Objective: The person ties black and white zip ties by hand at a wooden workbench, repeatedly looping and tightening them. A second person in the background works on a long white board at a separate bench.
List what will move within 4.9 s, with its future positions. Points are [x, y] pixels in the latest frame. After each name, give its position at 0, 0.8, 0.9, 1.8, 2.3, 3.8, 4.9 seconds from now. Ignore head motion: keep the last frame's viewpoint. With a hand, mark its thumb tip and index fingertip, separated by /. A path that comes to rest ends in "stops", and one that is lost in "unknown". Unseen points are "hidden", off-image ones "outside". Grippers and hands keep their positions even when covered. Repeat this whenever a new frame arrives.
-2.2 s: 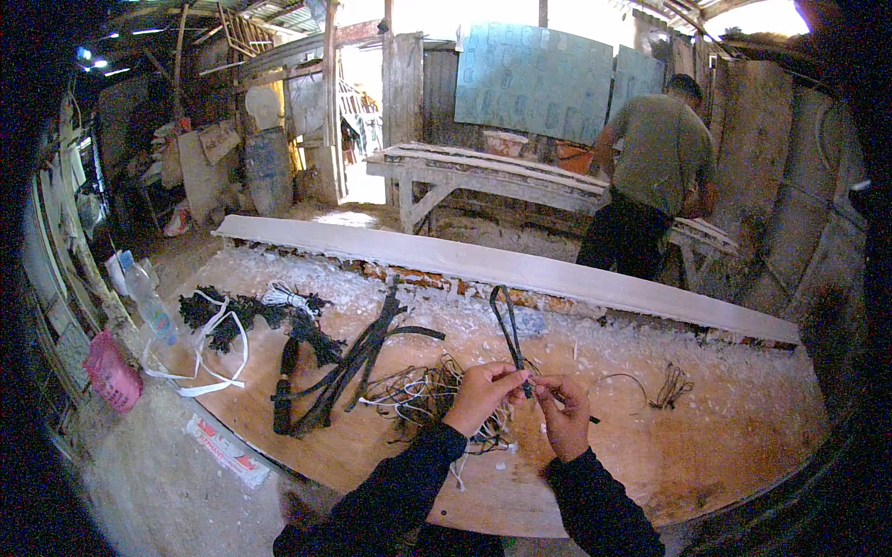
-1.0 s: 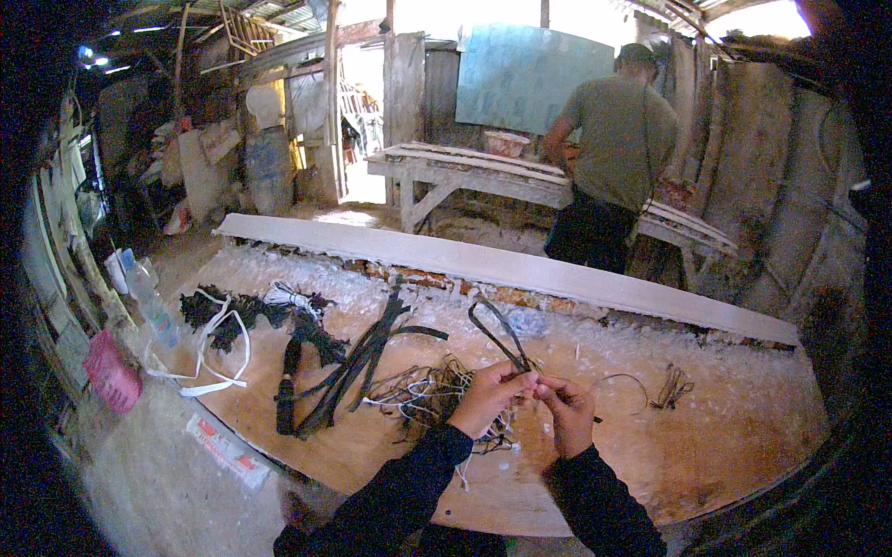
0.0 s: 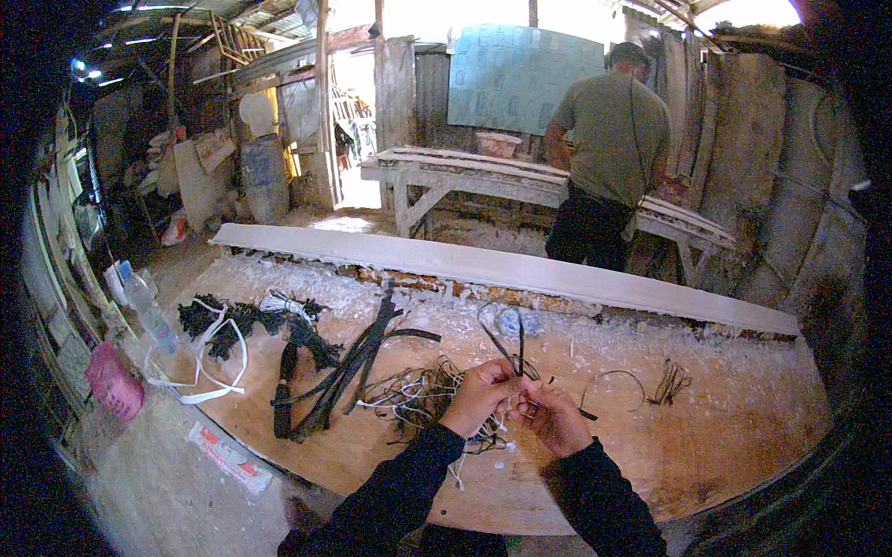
black looped tie: [507, 345] [552, 353] [553, 357] [543, 377] [561, 372] [538, 387] [534, 381]

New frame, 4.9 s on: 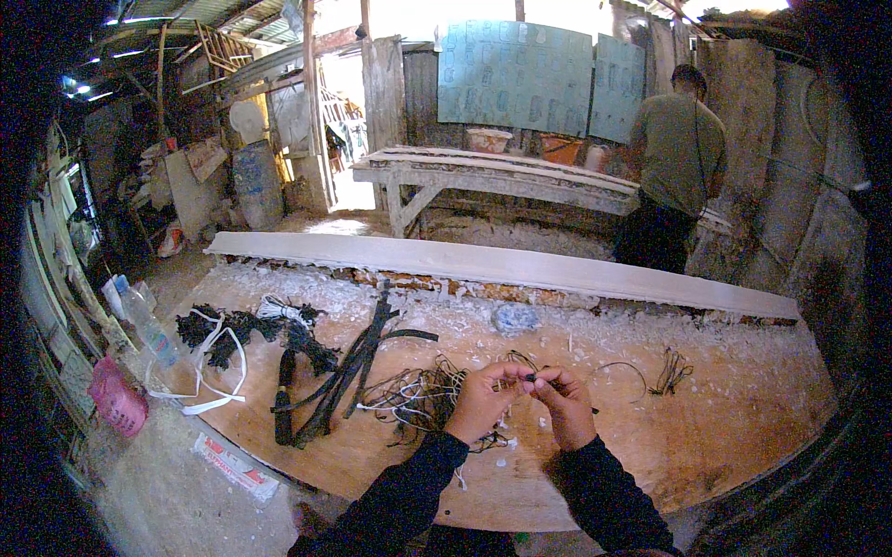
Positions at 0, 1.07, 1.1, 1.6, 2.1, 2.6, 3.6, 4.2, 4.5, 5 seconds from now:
left hand: [532, 385]/[530, 370] [527, 389]/[525, 384] [526, 390]/[525, 384] [513, 382]/[516, 377] [512, 380]/[517, 367] [508, 382]/[511, 379] [522, 389]/[528, 367] [499, 372]/[504, 357] [492, 364]/[494, 361] [512, 378]/[504, 384]
right hand: [537, 384]/[536, 381] [533, 390]/[530, 386] [532, 390]/[531, 388] [533, 388]/[533, 390] [532, 386]/[535, 389] [524, 394]/[532, 407] [550, 381]/[540, 375] [567, 377]/[568, 371] [568, 383]/[557, 373] [535, 385]/[544, 369]

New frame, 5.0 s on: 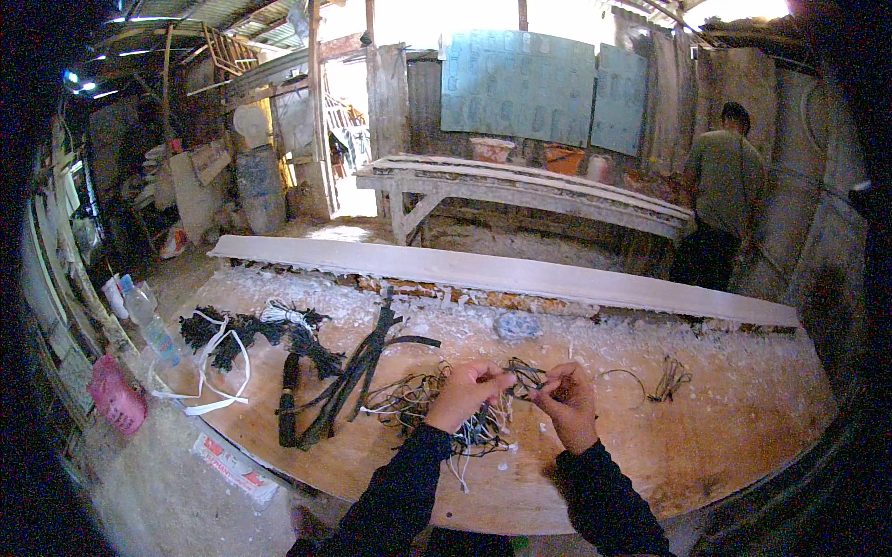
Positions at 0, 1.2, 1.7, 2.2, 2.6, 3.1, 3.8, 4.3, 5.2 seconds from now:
black looped tie: [527, 384] [497, 391] [540, 414] [508, 378] [496, 396] [538, 411] [489, 389] [528, 390] [482, 388]
left hand: [513, 384]/[506, 389] [477, 362]/[476, 359] [521, 442]/[515, 438] [478, 361]/[474, 361] [480, 370]/[478, 368] [524, 433]/[520, 430] [467, 359]/[462, 357] [512, 400]/[509, 395] [464, 357]/[459, 356]
right hand: [536, 390]/[545, 375] [513, 436]/[514, 427] [550, 384]/[562, 383] [538, 393]/[540, 393] [517, 427]/[518, 420] [549, 384]/[554, 383] [513, 426]/[509, 418] [533, 400]/[543, 399] [506, 427]/[505, 424]

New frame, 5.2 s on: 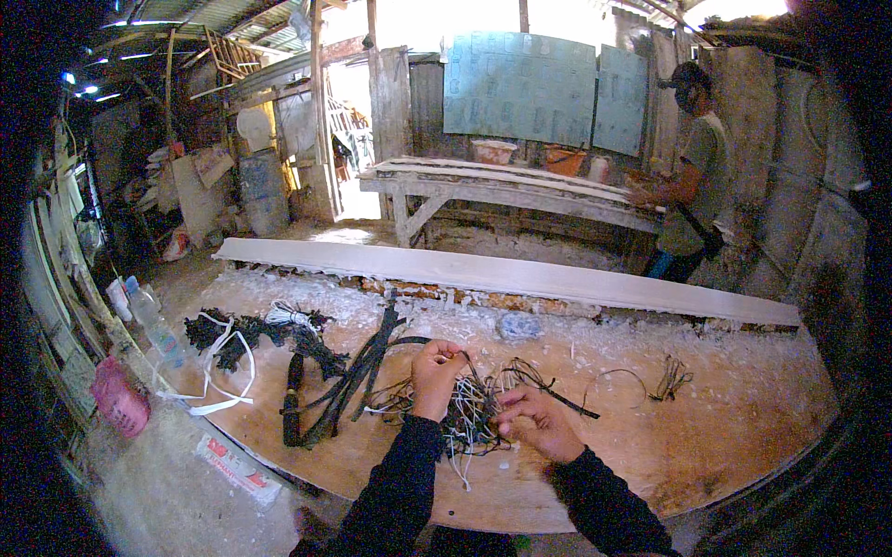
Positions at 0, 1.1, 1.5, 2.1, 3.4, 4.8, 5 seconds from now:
black looped tie: [484, 387] [544, 397] [503, 382] [494, 402] [512, 374] [539, 390] [509, 374]
left hand: [466, 357]/[461, 356] [529, 429]/[518, 429] [474, 364]/[466, 364] [486, 375]/[479, 375] [482, 366]/[480, 365] [513, 402]/[508, 401] [479, 367]/[475, 365]
right hand: [508, 425]/[506, 422] [557, 375]/[563, 375] [526, 406]/[528, 403] [501, 441]/[503, 434] [540, 390]/[539, 389] [556, 378]/[561, 374] [538, 393]/[541, 393]

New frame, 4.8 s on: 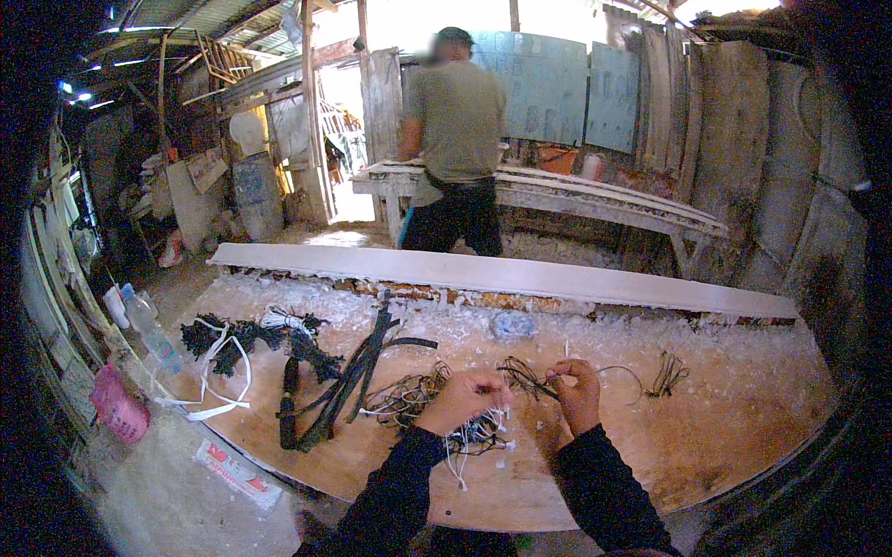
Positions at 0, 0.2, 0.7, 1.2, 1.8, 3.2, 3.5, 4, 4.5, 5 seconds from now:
black looped tie: [534, 389] [503, 373] [488, 399] [506, 392] [542, 399] hidden hidden hidden hidden hidden
black flat tie strip: [556, 398] [556, 398] [556, 398] [556, 398] [556, 398] [556, 398] [556, 398] [556, 398] [551, 388] [495, 405]
left hand: [508, 401]/[503, 400] [473, 367]/[469, 365] [472, 367]/[466, 366] [488, 379]/[485, 378] [531, 426]/[526, 427] [419, 348]/[416, 355] [421, 354]/[422, 352] [440, 362]/[444, 358] [476, 390]/[493, 367] [459, 378]/[469, 366]
right hand: [551, 377]/[556, 373] [532, 392]/[535, 392] [501, 435]/[502, 429] [521, 412]/[529, 406] [555, 385]/[559, 383] [488, 441]/[497, 442] [493, 428]/[501, 428] [483, 430]/[483, 407] [512, 406]/[512, 397] [508, 419]/[504, 411]

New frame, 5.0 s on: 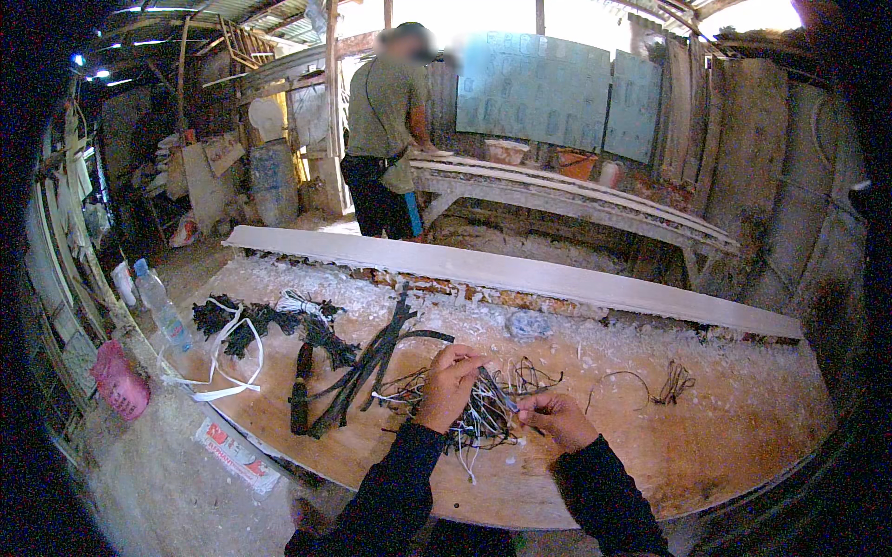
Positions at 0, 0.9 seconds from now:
black flat tie strip: [509, 401] [543, 357]
left hand: [475, 373]/[486, 361] [464, 361]/[467, 354]
right hand: [521, 416]/[517, 408] [623, 377]/[623, 363]

